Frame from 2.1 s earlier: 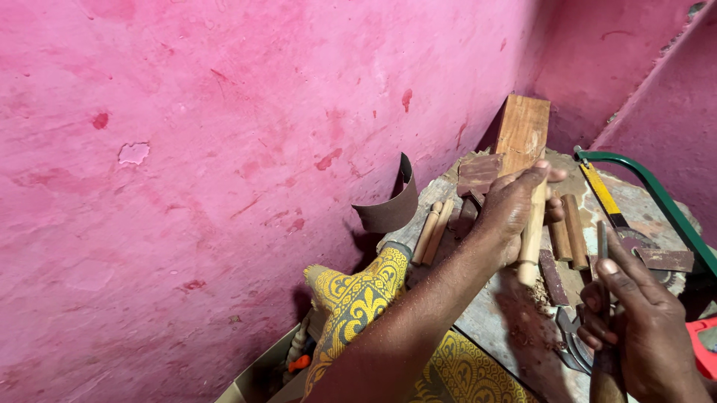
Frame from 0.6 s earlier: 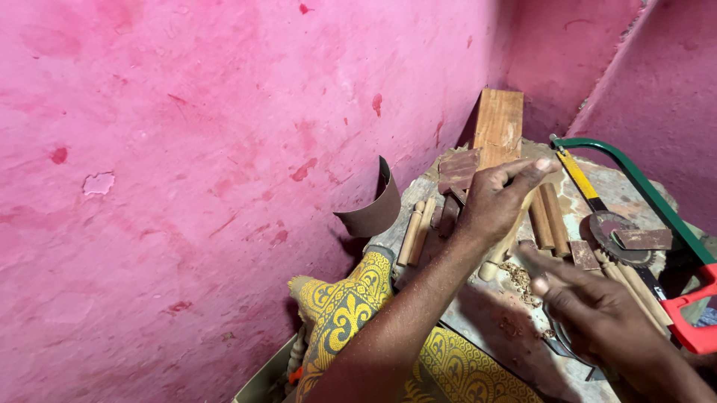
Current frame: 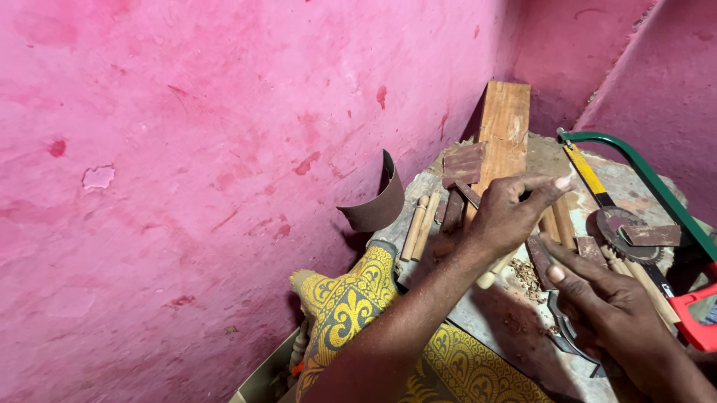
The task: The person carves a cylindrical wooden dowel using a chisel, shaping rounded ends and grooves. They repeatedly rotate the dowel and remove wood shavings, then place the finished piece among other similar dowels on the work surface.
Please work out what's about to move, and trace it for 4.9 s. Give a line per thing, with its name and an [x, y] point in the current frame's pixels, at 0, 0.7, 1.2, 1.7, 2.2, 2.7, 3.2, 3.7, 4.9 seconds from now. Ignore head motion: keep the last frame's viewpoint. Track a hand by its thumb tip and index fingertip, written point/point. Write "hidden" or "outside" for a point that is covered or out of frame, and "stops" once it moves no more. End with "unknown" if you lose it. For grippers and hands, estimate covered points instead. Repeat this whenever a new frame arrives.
carved wooden dowel with rounded knob: [512, 249] [520, 229] [561, 216] [523, 191] [534, 229] [537, 253] [531, 270] [505, 259] [500, 232]
wide chisel with wooden handle and blue collar: [583, 313] [580, 316] [591, 311] [585, 318] [611, 292] [619, 292] [622, 300] [578, 300] [560, 304]
left hand: [565, 185]/[561, 184] [503, 161]/[525, 171] [575, 206]/[554, 184] [528, 160]/[525, 153] [557, 193]/[564, 170] [579, 210]/[572, 216] [578, 213]/[569, 211] [548, 187]/[538, 193] [519, 177]/[522, 182]
right hand: [554, 279]/[543, 253] [564, 264]/[540, 271] [577, 262]/[568, 274] [603, 246]/[548, 266] [606, 246]/[577, 266] [606, 250]/[603, 259] [593, 257]/[591, 262] [554, 274]/[564, 283] [533, 284]/[538, 277]

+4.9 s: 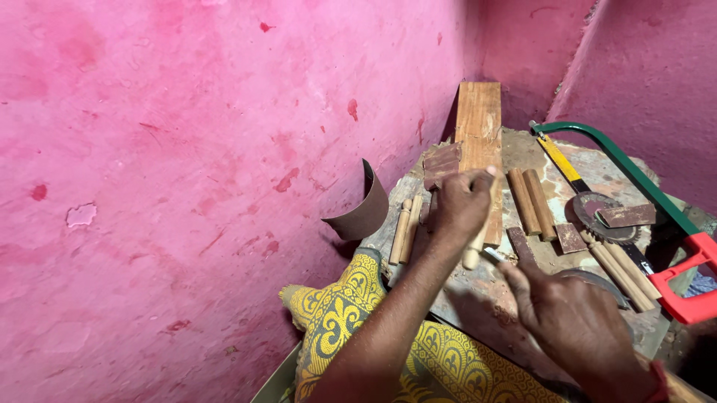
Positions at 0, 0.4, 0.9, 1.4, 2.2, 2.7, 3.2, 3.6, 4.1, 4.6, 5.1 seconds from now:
carved wooden dowel with rounded knob: [481, 227] [505, 234] [515, 240] [485, 224] [483, 224] [518, 244] [490, 215] [508, 236] [504, 240] [511, 259] [434, 194]
wide chisel with wooden handle and blue collar: [538, 291] [590, 277] [580, 281] [539, 297] [535, 296] [584, 276] [550, 291] [594, 279] [614, 298] [586, 308] [597, 293]
left hand: [493, 173]/[497, 177] [521, 181]/[542, 200] [537, 187]/[551, 211] [492, 162]/[514, 182] [489, 167]/[504, 177] [543, 193]/[545, 207] [491, 162]/[510, 173] [514, 182]/[538, 191] [514, 190]/[523, 187] [579, 229]/[566, 225] [423, 134]/[433, 130]
right hand: [510, 274]/[517, 267] [565, 248]/[567, 254] [554, 245]/[554, 245] [514, 273]/[520, 264] [505, 271]/[515, 246] [563, 243]/[569, 256] [526, 255]/[529, 267] [590, 229]/[564, 249] [629, 226]/[596, 249] [595, 232]/[557, 254] [607, 227]/[565, 255]

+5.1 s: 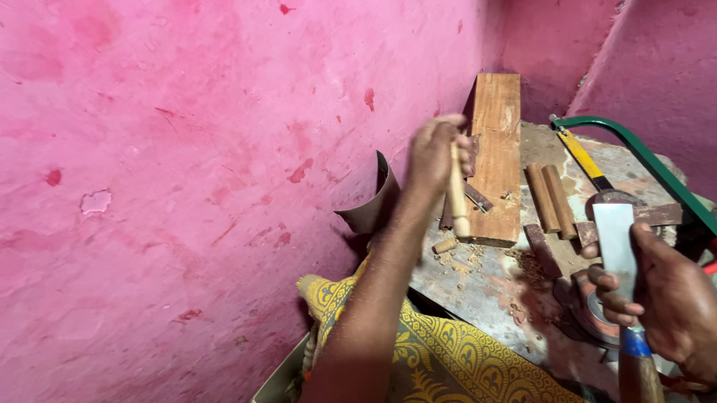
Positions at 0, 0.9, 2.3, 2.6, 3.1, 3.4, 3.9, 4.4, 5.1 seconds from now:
carved wooden dowel with rounded knob: [457, 188] [558, 176] [587, 246] [541, 177] [543, 208] [610, 273] [553, 197] [618, 266] [562, 195]
wide chisel with wooden handle and blue collar: [626, 297] [636, 294] [624, 295] [667, 292] [690, 296] [666, 288] outside [648, 278] [577, 207]
left hand: [450, 124]/[459, 119] [538, 168]/[517, 171] [592, 230]/[595, 228] [543, 181]/[552, 192] [561, 205]/[567, 221] [647, 311]/[613, 304] [567, 188]/[571, 213] [653, 311]/[615, 289] [592, 227]/[567, 219]
right hand: [641, 229]/[592, 256] [651, 229]/[608, 236] [612, 237]/[603, 239] [703, 233]/[666, 239] outside/[709, 253] outside/[690, 246] outside [693, 238]/[669, 234] [642, 251]/[661, 253]

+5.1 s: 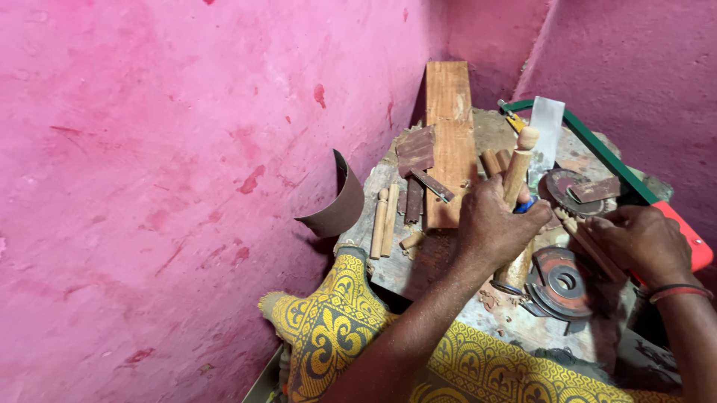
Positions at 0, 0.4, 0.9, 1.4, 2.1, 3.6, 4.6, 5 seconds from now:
carved wooden dowel with rounded knob: [515, 179] [517, 174] [511, 172] [506, 164] [505, 165] [489, 159] stops
wide chisel with wooden handle and blue collar: [531, 190] [532, 187] [527, 182] [522, 176] [520, 177] [506, 176] [511, 174] [503, 175]
folded strip of brown sandpaper: [595, 190] [595, 190] [595, 187] [581, 177] [562, 163] hidden [608, 173] [608, 173]
small circular saw blade: [572, 191] [572, 191] [572, 191] [562, 177] [562, 170] [561, 165] [571, 164] [571, 164]
left hand: [547, 209]/[523, 203] [551, 203]/[528, 196] [546, 195]/[522, 195] [544, 186]/[521, 187] [541, 184]/[520, 185] [530, 177]/[506, 176] [531, 174]/[507, 176] [523, 173]/[502, 171]
right hand: [592, 223]/[608, 223] [568, 223]/[589, 200] [560, 213]/[581, 196] [552, 201]/[572, 193] [543, 187]/[569, 182] [545, 188]/[560, 171] [598, 219]/[611, 208] [600, 248]/[614, 236]

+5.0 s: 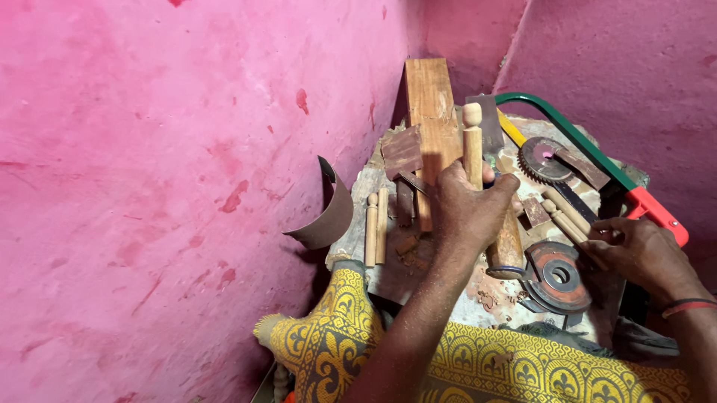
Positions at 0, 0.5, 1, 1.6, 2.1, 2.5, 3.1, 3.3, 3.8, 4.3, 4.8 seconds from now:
carved wooden dowel with rounded knob: [473, 162] [474, 165] [473, 164] [472, 167] [473, 168] [475, 169] [500, 179] [513, 191] [486, 178] [478, 181] [476, 189]
wide chisel with wooden handle and blue collar: [491, 179] [493, 180] [493, 179] [492, 181] [492, 186] [494, 184] [519, 190] [533, 198] [505, 183] [501, 189] [503, 203]
plain wooden dowel: [569, 213] [569, 213] [565, 220] [571, 216] [592, 198] [586, 197] [563, 209] [568, 212] [678, 207] [630, 205] [589, 229]
left hand: [511, 177]/[490, 176] [511, 183]/[490, 181] [510, 182]/[488, 181] [509, 185]/[486, 183] [508, 186]/[488, 184] [509, 187]/[487, 185] [532, 195]/[508, 198] [546, 205]/[525, 203] [513, 185]/[482, 162] [512, 188]/[501, 169] [511, 195]/[498, 182]
right hand: [586, 243]/[597, 230] [583, 250]/[603, 241] [574, 233]/[582, 224] [577, 227]/[588, 225] [609, 199]/[585, 184] [606, 198]/[577, 182] [577, 207]/[556, 186] [577, 209]/[556, 190] [704, 185]/[654, 188] [645, 191]/[623, 189] [578, 204]/[562, 210]

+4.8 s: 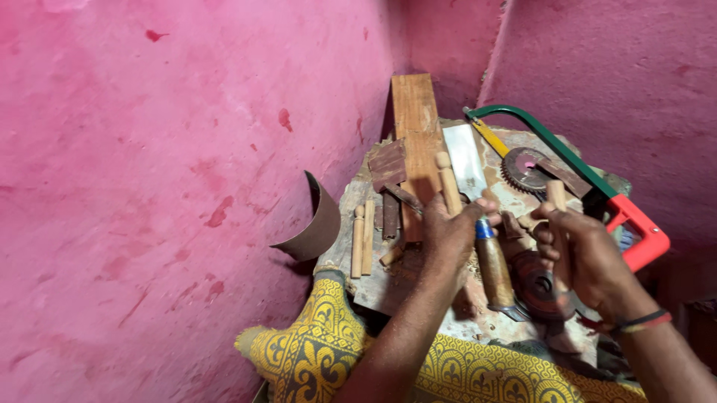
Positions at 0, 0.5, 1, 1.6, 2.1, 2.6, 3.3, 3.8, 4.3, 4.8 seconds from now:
carved wooden dowel with rounded knob: [451, 198] [455, 202] [433, 178] [376, 209] [377, 209] [377, 209] [378, 234] stops
wide chisel with wooden handle and blue collar: [478, 210] [479, 216] [504, 197] [549, 194] [543, 192] [546, 191] [465, 202] [459, 199] [461, 235] [466, 250]
plain wooden dowel: [559, 233] [515, 236] [535, 225] [576, 224] [572, 223] [574, 223] [533, 233] [525, 225] [485, 250] [482, 267]
left hand: [485, 203]/[474, 190] [480, 200]/[468, 193] [438, 180]/[441, 202] [388, 224]/[364, 219] [378, 228]/[364, 217] [379, 229]/[369, 210] [466, 181]/[482, 196] [460, 178]/[477, 204] [458, 225]/[465, 240] [467, 241]/[460, 249]
right hand: [549, 209]/[536, 216] [489, 248]/[492, 238] [505, 233]/[510, 242] [540, 223]/[547, 241] [535, 222]/[543, 240] [538, 223]/[544, 239] [534, 230]/[507, 218] [522, 223]/[524, 213] [466, 266]/[479, 277] [462, 284]/[484, 298]

